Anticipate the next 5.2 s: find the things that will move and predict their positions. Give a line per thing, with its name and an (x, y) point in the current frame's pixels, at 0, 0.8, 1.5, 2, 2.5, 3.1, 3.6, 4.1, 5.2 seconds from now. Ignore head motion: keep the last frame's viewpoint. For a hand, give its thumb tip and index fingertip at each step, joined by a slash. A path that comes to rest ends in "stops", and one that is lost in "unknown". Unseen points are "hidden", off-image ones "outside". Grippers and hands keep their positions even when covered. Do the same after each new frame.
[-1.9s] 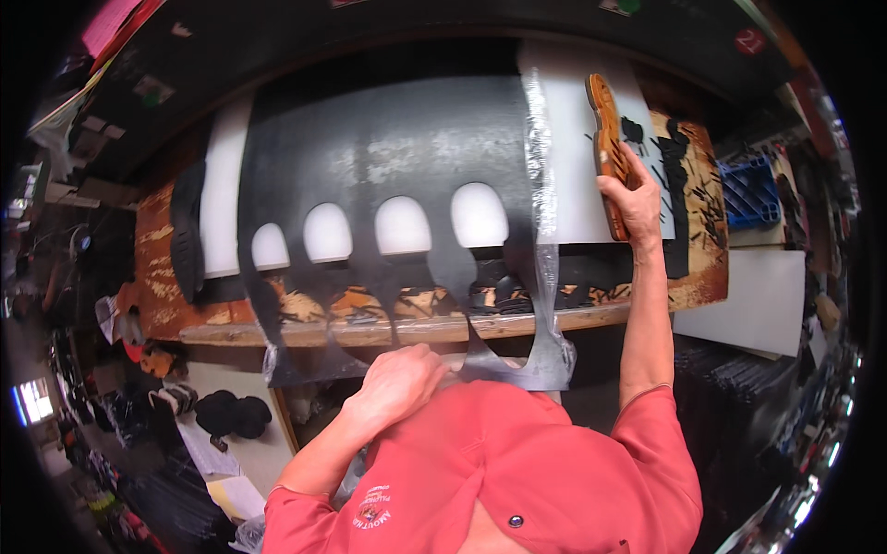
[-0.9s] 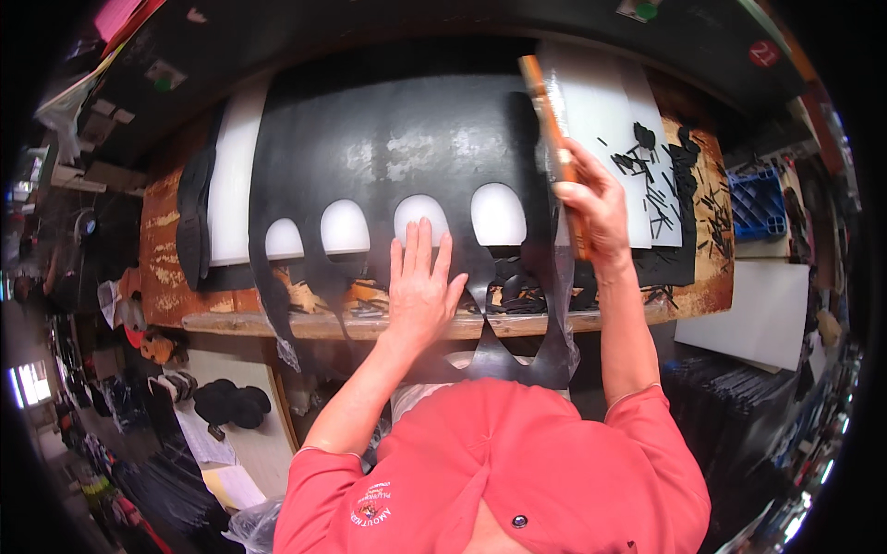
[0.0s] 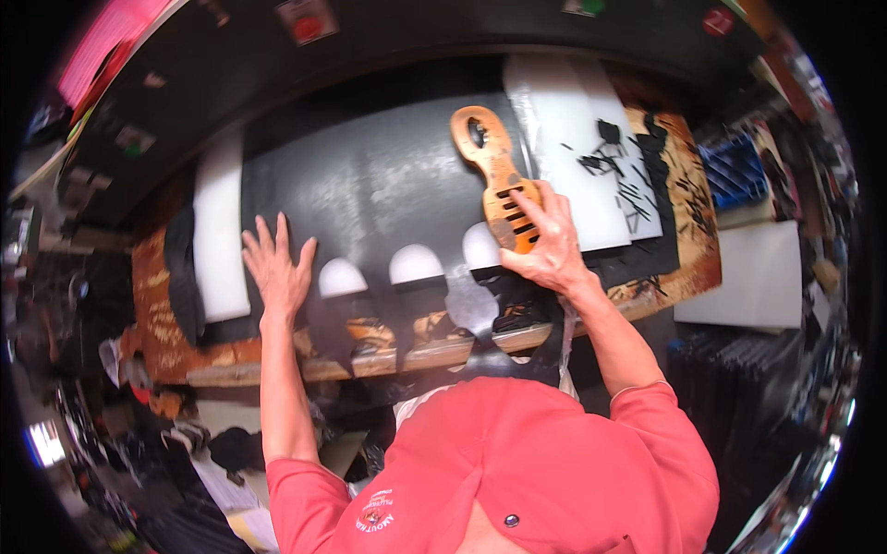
orange wooden sole-shaped cutting die: (500, 180) (569, 170) (489, 155) (322, 176) (313, 178) (311, 216) hidden hidden (316, 179)
large black rubber sheet with cutouts: (388, 215) (434, 213) (420, 218) (448, 205) stops
worn wooden sliding press table with white board: (423, 256) (423, 256) (423, 256) (423, 256) (423, 256) (407, 276) (398, 288) (397, 285) (349, 276)
left hand: (308, 245)/(279, 216) (385, 233)/(344, 197) (318, 253)/(292, 213) (311, 256)/(288, 218) (304, 253)/(290, 217) (385, 339)/(376, 341) (366, 315)/(368, 311) (376, 313)/(364, 306) (301, 274)/(287, 248)
right hand: (510, 252)/(518, 194) (583, 240)/(588, 184) (499, 227)/(511, 174) (326, 236)/(324, 186) (311, 233)/(325, 180) (607, 211)/(554, 253) (625, 219)/(610, 231) (535, 263)/(545, 275) (319, 236)/(332, 170)

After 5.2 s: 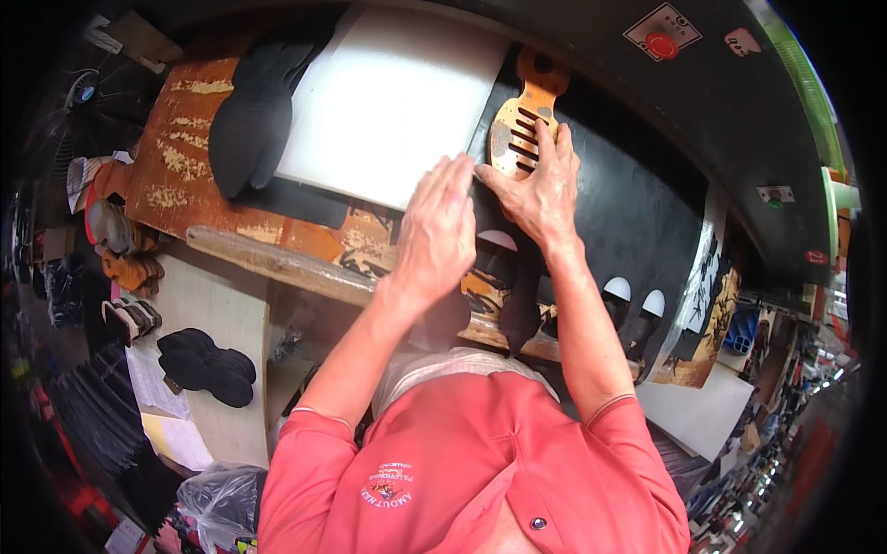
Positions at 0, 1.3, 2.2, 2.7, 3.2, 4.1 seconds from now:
orange wooden sole-shaped cutting die: (528, 118) (572, 131) (587, 148) (586, 163) (565, 189) hidden
worn wooden sliding press table with white board: (450, 222) (450, 222) (450, 222) (489, 234) (511, 235) (501, 214)
black slotted rubber sole piece: hidden (355, 117) (237, 115) stops
left hand: (464, 200)/(467, 163) (316, 152)/(310, 145) (492, 185)/(485, 143) (476, 273)/(493, 261) (480, 281)/(481, 277) (489, 264)/(476, 263)
right hand: (488, 170)/(544, 122) (599, 170)/(578, 124) (562, 206)/(585, 163) (586, 228)/(588, 217) (756, 280)/(747, 273) (620, 300)/(621, 314)

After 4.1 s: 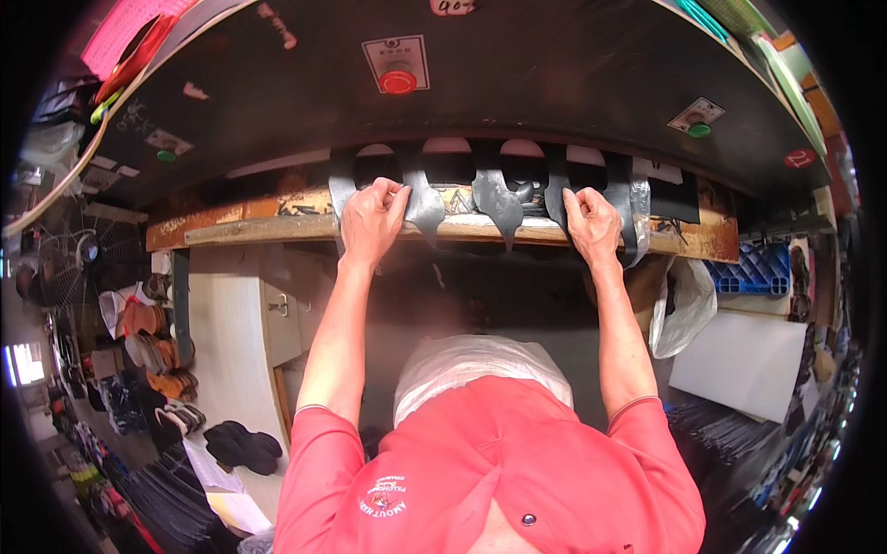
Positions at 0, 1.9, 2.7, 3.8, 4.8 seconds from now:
orange wooden sole-shaped cutting die: hidden (506, 200) (497, 207) (515, 226) hidden
worn wooden sliding press table with white board: (450, 187) (430, 293) (430, 293) (430, 293) (473, 287)
black slotted rubber sole piece: hidden (487, 207) (211, 257) stops
left hand: (407, 191)/(395, 194) (450, 274)/(454, 262) (325, 274)/(298, 249) (382, 312)/(379, 298) (474, 362)/(460, 359)
right hand: (566, 192)/(578, 209) (499, 232)/(495, 192) (501, 238)/(501, 196) (512, 265)/(542, 223) (578, 341)/(582, 347)

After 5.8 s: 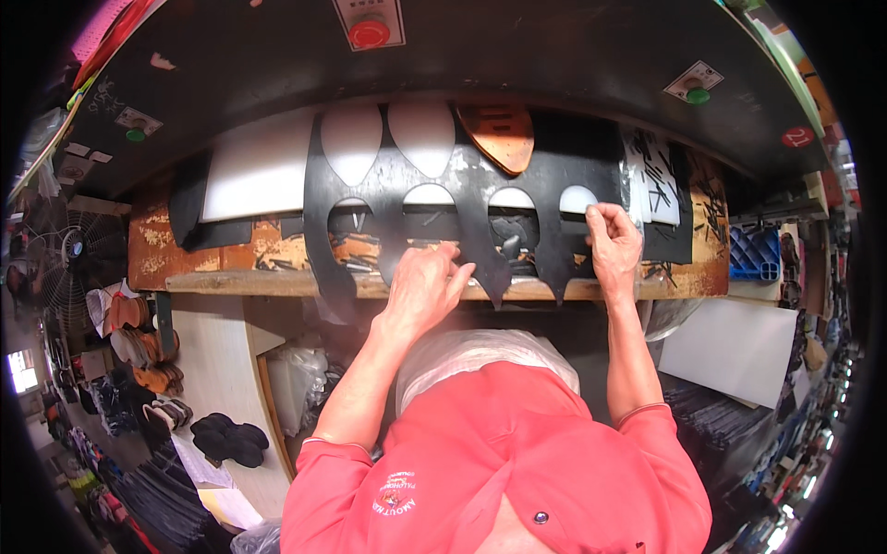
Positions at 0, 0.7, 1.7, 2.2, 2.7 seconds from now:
orange wooden sole-shaped cutting die: (495, 132) (518, 93) (489, 102) (479, 106) (544, 94)
black slotted rubber sole piece: hidden hidden (412, 84) (241, 127) (212, 129)
left hand: (463, 264)/(454, 252) (498, 180)/(482, 138) (379, 145)/(383, 147) (213, 179)/(207, 179) (333, 151)/(324, 128)
right hand: (583, 209)/(584, 208) (527, 127)/(528, 92) (507, 161)/(511, 102) (497, 169)/(495, 115) (550, 145)/(556, 101)

